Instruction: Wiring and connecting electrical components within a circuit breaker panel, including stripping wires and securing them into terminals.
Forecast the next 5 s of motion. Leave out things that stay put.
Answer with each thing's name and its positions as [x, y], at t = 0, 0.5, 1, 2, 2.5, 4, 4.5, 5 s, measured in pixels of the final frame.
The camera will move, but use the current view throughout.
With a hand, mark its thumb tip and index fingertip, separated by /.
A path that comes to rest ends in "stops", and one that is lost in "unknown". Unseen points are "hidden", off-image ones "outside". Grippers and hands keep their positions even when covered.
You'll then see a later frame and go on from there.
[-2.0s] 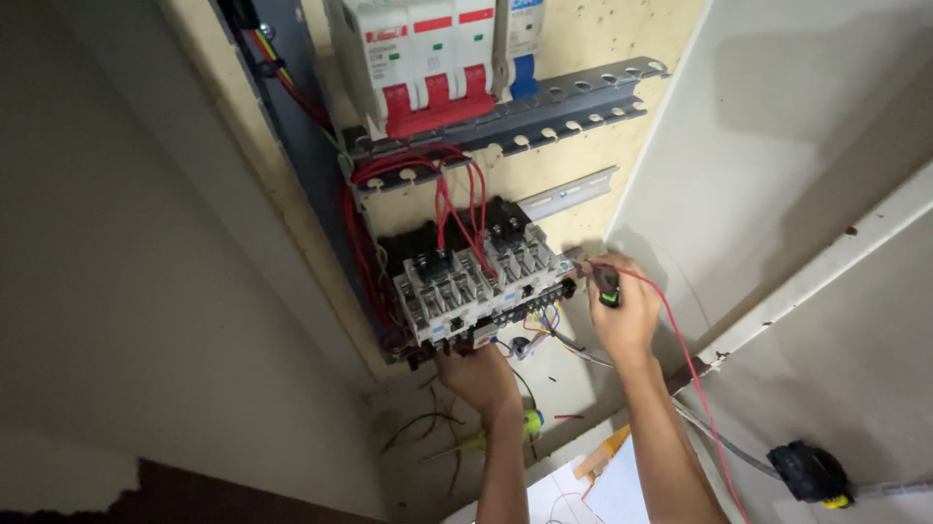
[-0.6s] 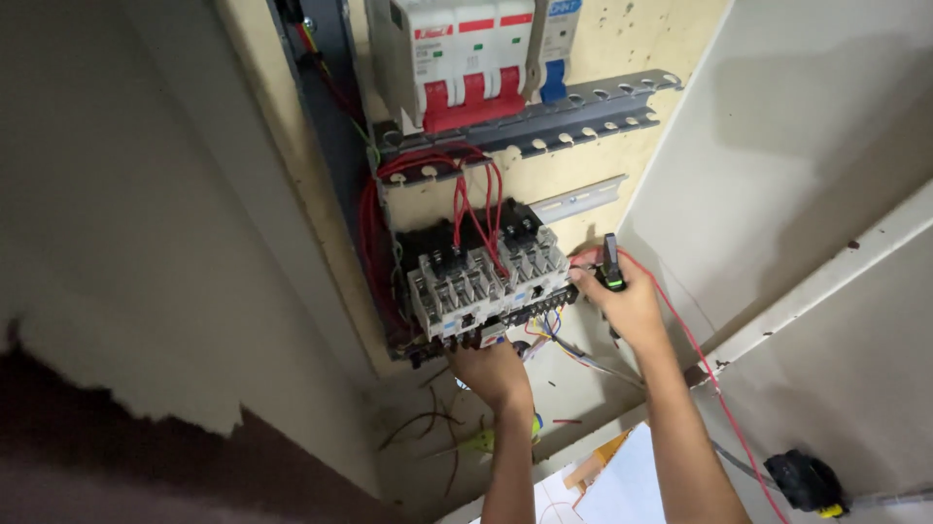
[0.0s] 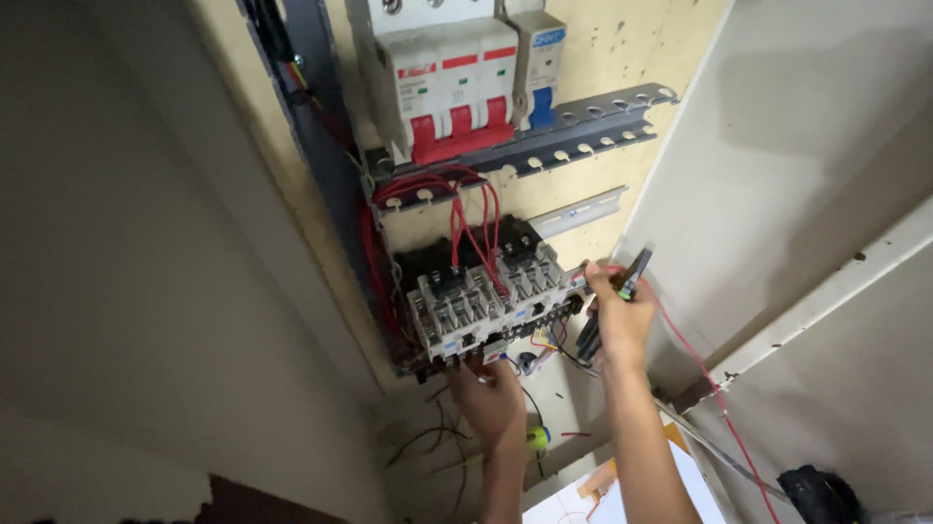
black and green pliers: [618, 294] [606, 337] [590, 370] [506, 410] [498, 404] [509, 400] [500, 407] [498, 411]
long red wire: [681, 339] [676, 360] [635, 353] [633, 356] [598, 278] [599, 268] [607, 280] [606, 285]
left hand: [489, 368]/[487, 376] [461, 365]/[463, 357] [459, 383]/[463, 360] [516, 380]/[514, 375] [515, 369]/[511, 383] [525, 375]/[517, 394] [521, 381]/[505, 369] [516, 381]/[505, 376]
right hand: [592, 266]/[600, 272] [606, 277]/[590, 295] [570, 338]/[571, 334] [544, 368]/[553, 338] [601, 271]/[610, 279] [611, 264]/[603, 263] [618, 279]/[619, 277] [625, 291]/[640, 268]

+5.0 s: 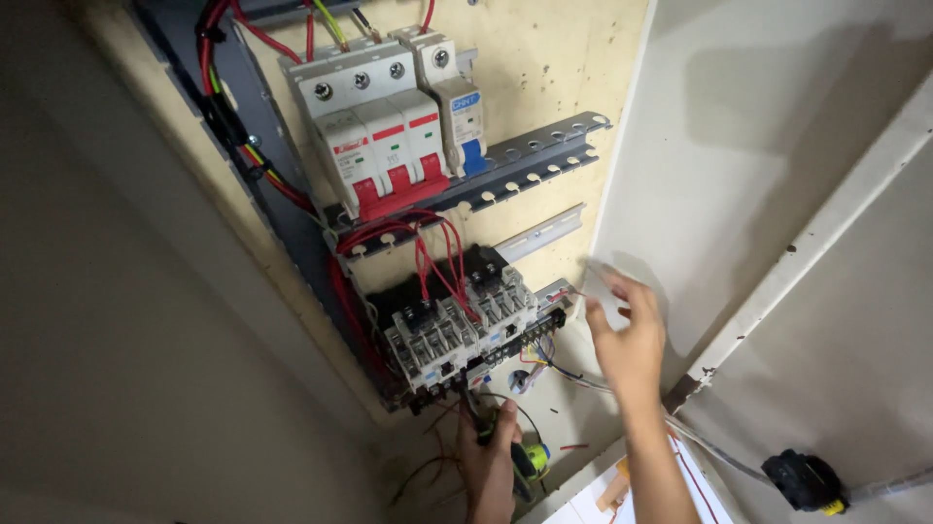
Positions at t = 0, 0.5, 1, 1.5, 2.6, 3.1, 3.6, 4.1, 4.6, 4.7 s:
black and green pliers: [493, 432] [496, 444] [541, 444] [580, 442] [582, 441] [584, 440] [579, 428] [537, 419] [569, 434] [569, 434]
long red wire: [580, 295] [617, 359] [617, 359] [616, 357] [620, 365] [620, 364] [622, 364] [618, 363] [614, 357] [613, 357]
left hand: [505, 400]/[496, 397] [460, 412]/[492, 413] [434, 453]/[396, 443] [453, 430]/[427, 409] [453, 413]/[429, 387] [438, 414]/[420, 380] [484, 373]/[489, 395] [488, 349]/[504, 359] [521, 340]/[524, 344] [522, 338]/[523, 346]
right hand: [594, 300]/[605, 276] [507, 500]/[515, 425] [546, 489]/[536, 442] [574, 477]/[551, 434] [582, 469]/[551, 433] [581, 474]/[553, 434] [572, 456]/[571, 447] [549, 444]/[548, 408] [550, 337]/[545, 324] [548, 332]/[545, 325]

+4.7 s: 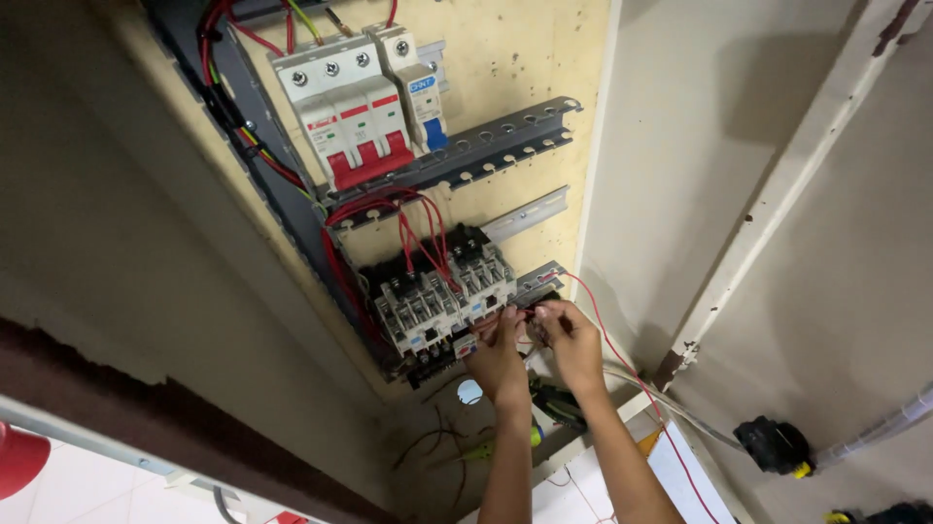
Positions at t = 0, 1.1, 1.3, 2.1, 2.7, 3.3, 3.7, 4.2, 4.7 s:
left hand: [513, 312]/[516, 322] [513, 307]/[498, 319] [509, 308]/[500, 317] [504, 318]/[498, 333] [495, 358]/[503, 380] [536, 381]/[531, 401] [534, 382]/[531, 404] [531, 379]/[529, 400] [525, 384]/[524, 400]

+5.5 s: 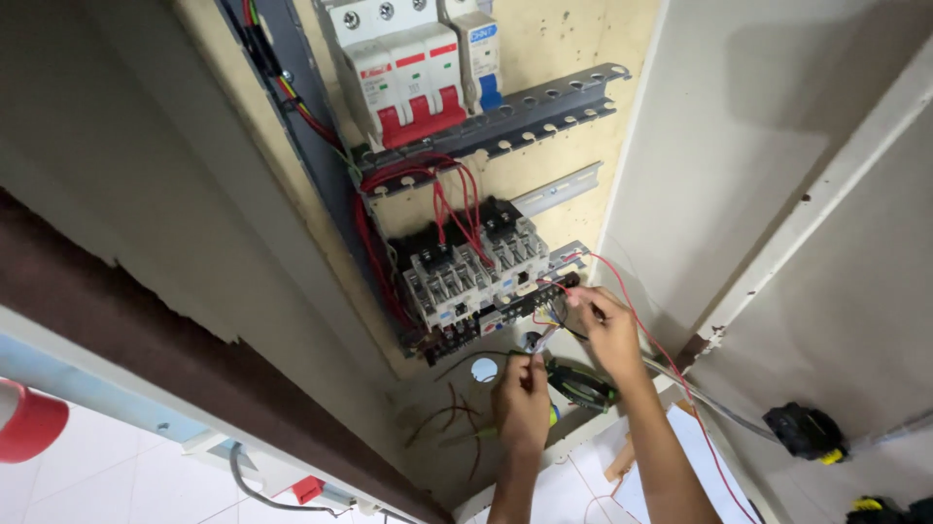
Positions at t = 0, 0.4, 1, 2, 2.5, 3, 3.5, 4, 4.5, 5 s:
black and green pliers: [579, 384] [579, 384] [579, 384] [606, 377] [576, 400] [578, 408] [583, 405] [581, 403] [583, 404] [576, 410]
long red wire: [637, 320] [621, 307] [623, 315] [609, 319] [606, 313] [596, 307] stops
left hand: [538, 358]/[537, 372] [554, 330]/[558, 301] [568, 372]/[567, 362] [543, 383]/[543, 378] [540, 378]/[544, 368] [529, 374]/[537, 367] [538, 371]/[539, 366] [549, 385]/[540, 365] [547, 393]/[544, 372] [528, 384]/[538, 377]
right hand: [574, 299]/[567, 293] [580, 324]/[568, 328] [590, 374]/[594, 369] [614, 417]/[585, 387] [581, 483]/[566, 454] [567, 475]/[553, 424] [582, 459]/[564, 428] [576, 450]/[566, 441] [576, 447]/[583, 446] [569, 455]/[570, 445]

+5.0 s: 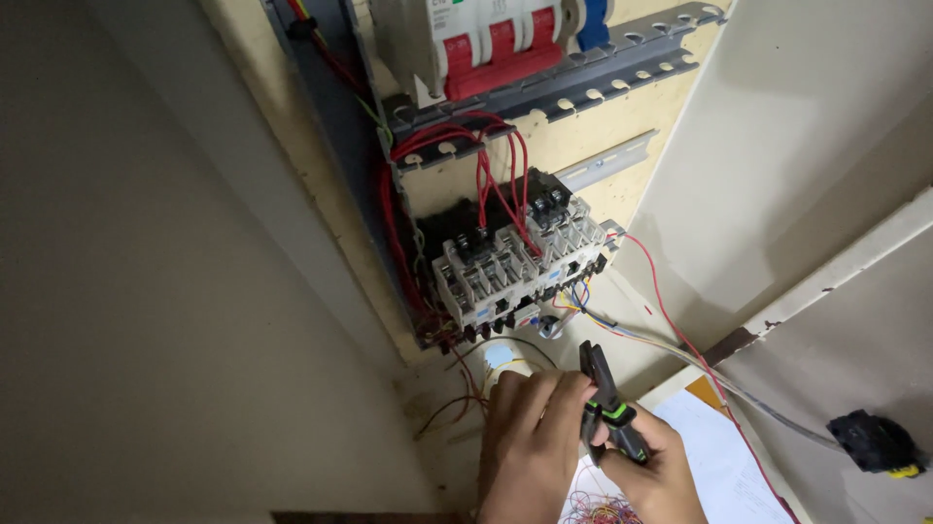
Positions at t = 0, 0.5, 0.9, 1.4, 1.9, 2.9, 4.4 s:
black and green pliers: [608, 408] [614, 412] [619, 416] [614, 415] [627, 424] [640, 440] [635, 428]
left hand: [576, 393]/[588, 385] [594, 399]/[589, 391] [596, 412]/[593, 394] [580, 409]/[594, 394] [604, 409]/[598, 415] [617, 430]/[614, 426] [633, 420]/[609, 429]
right hand: [601, 457]/[605, 448] [599, 462]/[608, 454] [610, 467]/[596, 449] [607, 461]/[613, 460] [590, 456]/[598, 419] [597, 468]/[606, 450] [619, 467]/[636, 469]

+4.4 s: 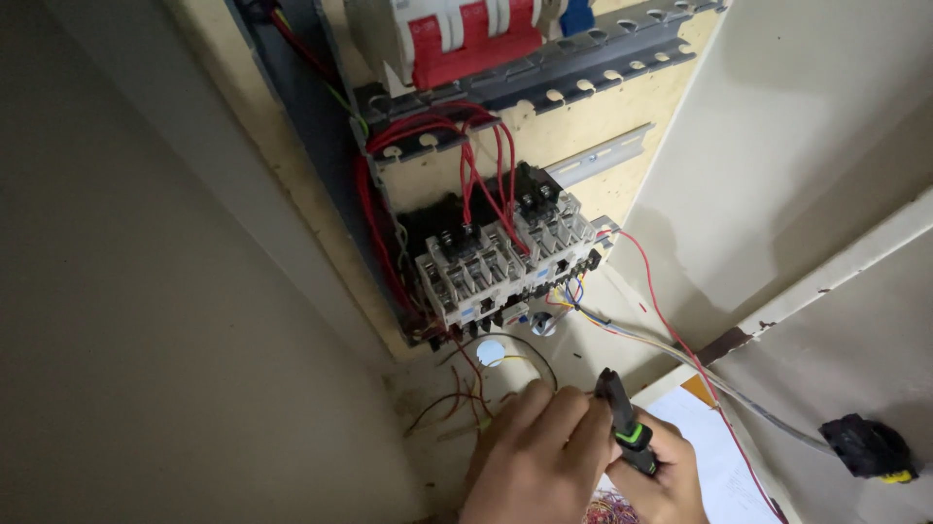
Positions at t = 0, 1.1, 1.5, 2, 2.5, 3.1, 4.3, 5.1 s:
black and green pliers: [625, 426] [643, 451] [610, 419] [624, 393] [615, 396] [560, 354] [595, 382] [595, 382]
long red wire: [655, 304] [656, 304] [653, 301] [662, 297] [670, 305] [670, 314] stops
left hand: [620, 422]/[596, 430] [619, 438]/[603, 448] [585, 404]/[563, 445] [596, 410]/[586, 430] [590, 426]/[598, 420] [617, 413]/[625, 407] [567, 425]/[577, 410] [567, 437]/[568, 422]
right hand: [609, 466]/[625, 469] [598, 444]/[599, 471] [593, 449]/[585, 438] [583, 451]/[585, 403] [617, 452]/[595, 426] [582, 372]/[573, 361] [611, 426]/[597, 414] [592, 422]/[586, 435]

